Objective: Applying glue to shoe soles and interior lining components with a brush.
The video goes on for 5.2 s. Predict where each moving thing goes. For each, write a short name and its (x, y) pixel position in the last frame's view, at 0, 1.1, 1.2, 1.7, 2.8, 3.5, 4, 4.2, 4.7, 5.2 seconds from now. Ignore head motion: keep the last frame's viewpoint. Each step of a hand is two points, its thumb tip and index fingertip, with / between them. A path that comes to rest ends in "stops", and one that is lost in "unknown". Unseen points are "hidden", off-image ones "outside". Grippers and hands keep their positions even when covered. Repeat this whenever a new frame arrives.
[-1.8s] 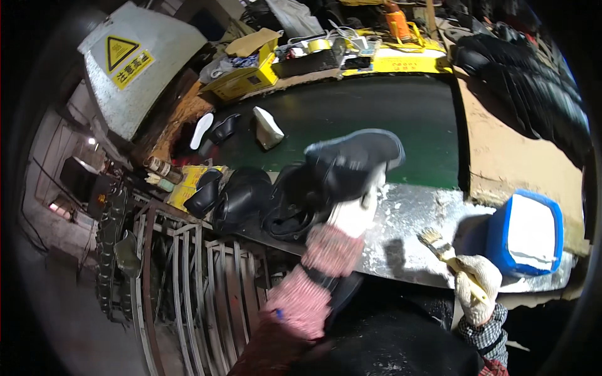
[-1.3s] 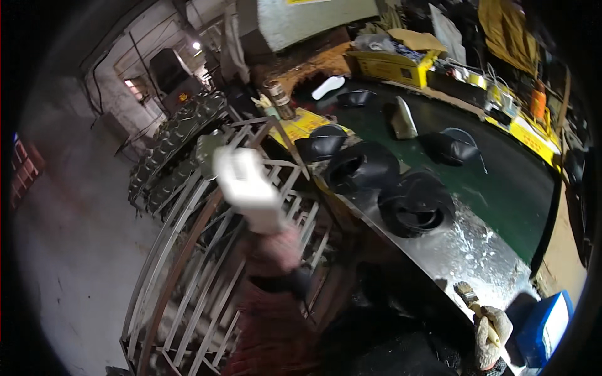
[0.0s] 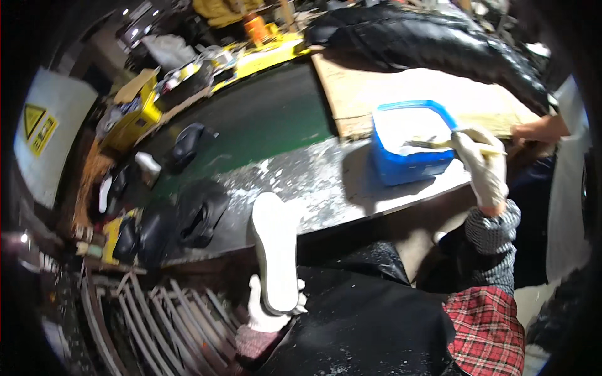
wooden-handled glue brush: (450, 145) (306, 278) (291, 253) (307, 225) (279, 213) (320, 204) (447, 135) (445, 160) (276, 155) (208, 226)
shoe last with white insole: (276, 252) (277, 241) (267, 245) (268, 252) (247, 180) (182, 135) stops
black leather shoe upper: (200, 212) (200, 212) (200, 212) (200, 212) (200, 212) (200, 212) (234, 201) (269, 235) (221, 228) (239, 191)
left hand: (250, 276)/(290, 272) (246, 263)/(279, 249) (243, 261)/(277, 256) (245, 268)/(277, 263) (225, 183)/(246, 178) (194, 222)/(187, 211) (211, 196)/(221, 192) (266, 241)/(263, 225) (221, 247)/(219, 235) (239, 219)/(219, 207)
right hand: (457, 137)/(453, 137) (290, 273)/(292, 263) (288, 261)/(290, 260) (319, 217)/(314, 214) (292, 226)/(275, 218) (336, 216)/(330, 203) (446, 132)/(448, 130) (456, 158)/(453, 153) (286, 160)/(281, 156) (221, 230)/(212, 213)

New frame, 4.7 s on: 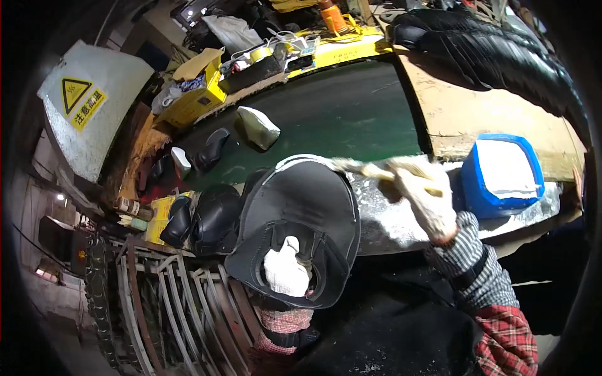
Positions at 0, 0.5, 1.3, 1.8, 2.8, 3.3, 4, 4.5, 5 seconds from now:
wooden-handled glue brush: (384, 174) (313, 252) (448, 218) (420, 218) (412, 200) (415, 229) (307, 216) (300, 222) (294, 228)
black leather shoe upper: (296, 230) (329, 199) (371, 200) (311, 173) (293, 215) (285, 112) stops
left hand: (296, 253)/(296, 241) (335, 237)/(314, 220) (329, 213)/(335, 170) (309, 198)/(311, 179) (315, 231)/(322, 230) (300, 140)/(308, 139) (302, 284)/(304, 286) (301, 255)/(303, 257) (276, 290)/(286, 282)
right hand: (396, 183)/(387, 174) (332, 262)/(317, 236) (399, 232)/(402, 231) (418, 228)/(419, 223) (429, 224)/(418, 217) (429, 252)/(429, 230) (311, 263)/(297, 242) (311, 270)/(303, 253) (299, 264)/(291, 247)

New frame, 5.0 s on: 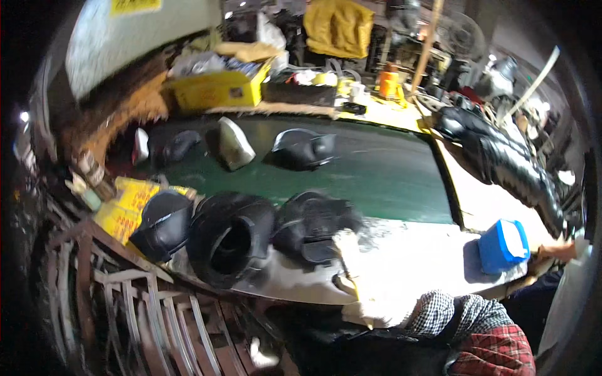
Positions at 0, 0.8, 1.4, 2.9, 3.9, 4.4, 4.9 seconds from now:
wooden-handled glue brush: (352, 274) (516, 238) (447, 251) (452, 284) (456, 276) (526, 238) (512, 247)
shoe last with white insole: hidden (460, 294) (427, 303) (432, 300) (415, 169) stops
black leather shoe upper: (315, 227) (315, 227) (315, 227) (315, 227) (315, 227) (416, 252) (386, 284)
left hand: (251, 342)/(263, 333) (395, 312)/(407, 304) (354, 325)/(396, 325) (355, 319)/(401, 328) (312, 234)/(309, 214) (423, 255)/(410, 232) (389, 293)/(381, 277)
right hand: (355, 314)/(345, 296) (521, 230)/(516, 232) (451, 258)/(441, 253) (455, 295)/(455, 284) (460, 291)/(462, 278) (531, 234)/(527, 235) (517, 255)/(515, 247)

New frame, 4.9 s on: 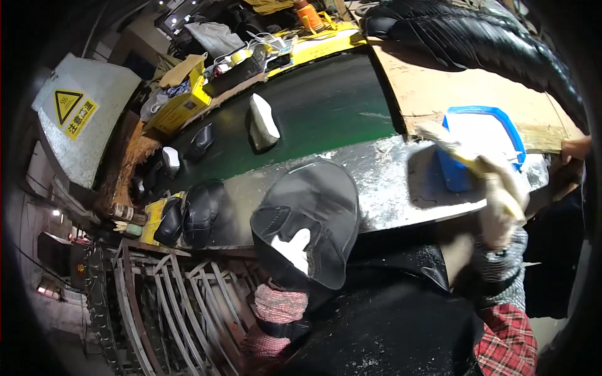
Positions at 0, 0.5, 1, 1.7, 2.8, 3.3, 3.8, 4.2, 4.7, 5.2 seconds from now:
wooden-handled glue brush: (470, 164) (374, 193) (310, 215) (368, 205) (391, 207) (382, 230) (412, 163) (348, 171) (374, 178) (268, 204)
black leather shoe upper: (306, 224) (285, 228) (322, 195) (318, 200) (279, 192) (282, 212) (306, 226) (313, 241) (246, 129) (246, 129)
left hand: (303, 233)/(296, 218) (288, 238)/(290, 232) (327, 229)/(322, 217) (282, 200)/(291, 164) (288, 203)/(295, 199) (292, 216)/(305, 208) (308, 235)/(311, 221) (310, 246)/(307, 230) (272, 146)/(265, 146) (307, 310)/(303, 306)
right hand: (482, 177)/(477, 164) (393, 184)/(385, 188) (320, 234)/(311, 212) (359, 203)/(359, 210) (404, 213)/(398, 199) (389, 254)/(381, 239) (423, 173)/(418, 157) (358, 184)/(350, 170) (386, 185)/(387, 173) (277, 238)/(274, 217)

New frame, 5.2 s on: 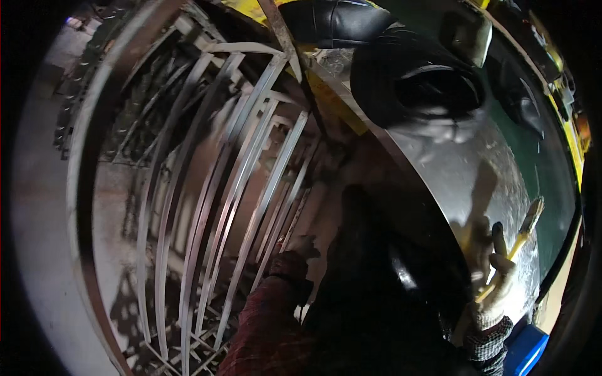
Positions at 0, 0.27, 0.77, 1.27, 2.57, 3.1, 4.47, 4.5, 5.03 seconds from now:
wooden-handled glue brush: (513, 249) (489, 241) (485, 241) (481, 240) (528, 310) (524, 329) (540, 288) (536, 286) (526, 316)
shoe last with white insole: hidden hidden hidden hidden (468, 298) (467, 290) (479, 294) (480, 292) (568, 155)
left hand: (319, 251)/(316, 240) (329, 198)/(323, 195) (327, 177)/(323, 183) (309, 207)/(312, 222) (427, 285)/(443, 296) (428, 271)/(449, 284) (446, 279)/(461, 284) (451, 275)/(465, 282) (519, 136)/(507, 112)
right hand: (473, 271)/(494, 253) (442, 261)/(455, 242) (435, 283)/(443, 258) (459, 270)/(462, 253) (524, 321)/(529, 306) (521, 338)/(520, 325) (527, 302)/(537, 291) (529, 293)/(537, 282) (516, 329)/(528, 321)

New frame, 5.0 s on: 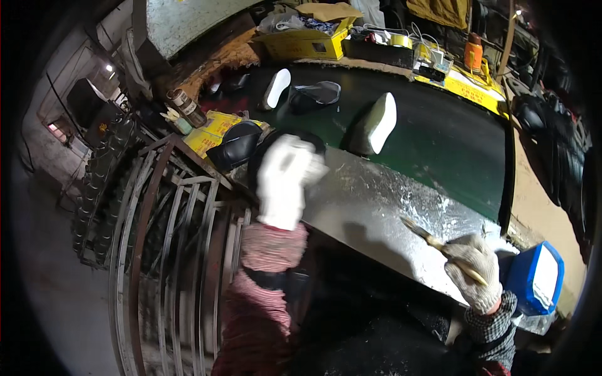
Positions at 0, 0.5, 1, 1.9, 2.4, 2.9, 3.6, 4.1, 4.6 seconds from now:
wooden-handled glue brush: (442, 249) (498, 265) (553, 289) (467, 249) (415, 280) (467, 288) (474, 291) (497, 232) (456, 274)
black leather shoe upper with buckle: (287, 150) (287, 150) (262, 141) (357, 236) (429, 238) (392, 183) (388, 195) (357, 222) (374, 137)
left hand: (303, 153)/(301, 145) (258, 165)/(246, 149) (262, 168)/(275, 169) (367, 260)/(369, 253) (411, 259)/(413, 274) (402, 175)/(402, 161) (397, 212)/(400, 201) (367, 241)/(373, 236) (399, 166)/(394, 160)
right hand: (445, 268)/(447, 252) (498, 286)/(502, 274) (556, 289)/(557, 286) (477, 254)/(467, 248) (408, 310)/(410, 277) (475, 293)/(470, 285) (491, 288)/(483, 278) (501, 242)/(499, 232) (461, 287)/(465, 274)

